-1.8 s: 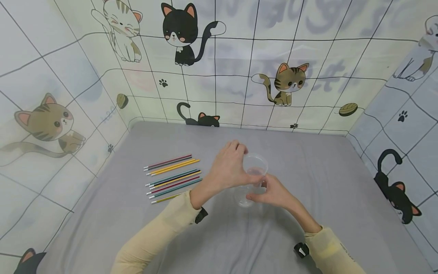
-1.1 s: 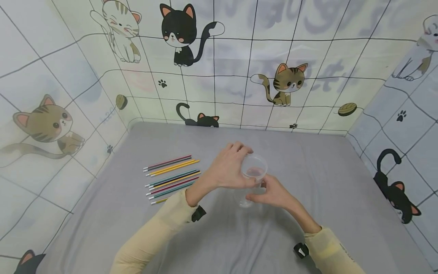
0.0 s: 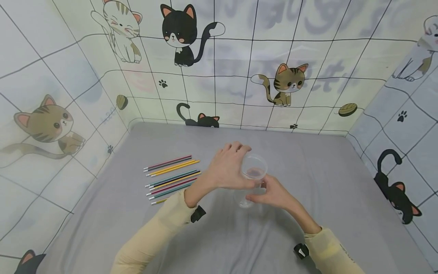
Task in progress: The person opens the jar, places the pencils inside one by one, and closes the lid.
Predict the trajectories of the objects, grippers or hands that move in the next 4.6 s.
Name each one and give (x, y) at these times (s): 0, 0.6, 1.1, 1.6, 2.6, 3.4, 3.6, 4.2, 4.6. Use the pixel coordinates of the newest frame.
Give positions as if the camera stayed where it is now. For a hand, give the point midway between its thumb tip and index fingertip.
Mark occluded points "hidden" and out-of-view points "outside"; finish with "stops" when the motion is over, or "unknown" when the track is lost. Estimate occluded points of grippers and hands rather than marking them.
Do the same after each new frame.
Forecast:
clear round plastic lid: (254, 167) (254, 167) (254, 165) (248, 165) (219, 196) (224, 217) (223, 219) (222, 227) (222, 227)
left hand: (257, 166) (255, 168) (254, 166) (248, 167) (223, 199) (226, 220) (226, 221) (224, 229) (222, 208)

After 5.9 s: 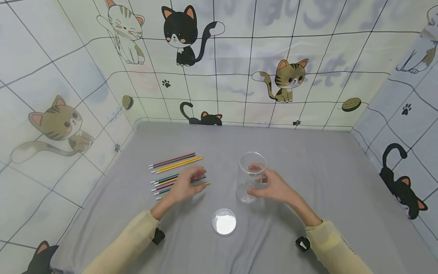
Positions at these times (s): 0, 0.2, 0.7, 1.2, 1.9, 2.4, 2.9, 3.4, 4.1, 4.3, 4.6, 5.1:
olive-gold pencil: (183, 191) (183, 191) (183, 191) (183, 191) (184, 191) (184, 191) (183, 190) (188, 183) (195, 175) (198, 169) (204, 161) (213, 148)
left hand: (208, 179) (210, 180) (211, 182) (210, 183) (211, 185) (211, 185) (209, 182) (212, 173) (215, 160) (216, 154) (221, 146) (227, 130)

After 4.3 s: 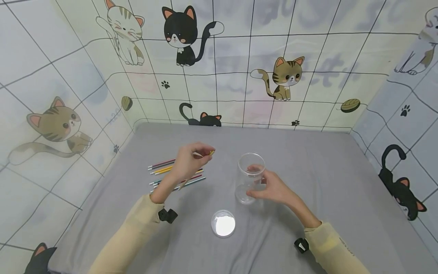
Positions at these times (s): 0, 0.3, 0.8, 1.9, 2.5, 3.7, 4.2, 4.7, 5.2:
olive-gold pencil: (197, 170) (203, 163) (212, 150) (241, 126) (258, 127) (254, 158) (253, 168) (253, 176) (253, 176)
left hand: (215, 155) (220, 148) (226, 131) (256, 105) (277, 106) (269, 145) (265, 155) (261, 156) (265, 168)

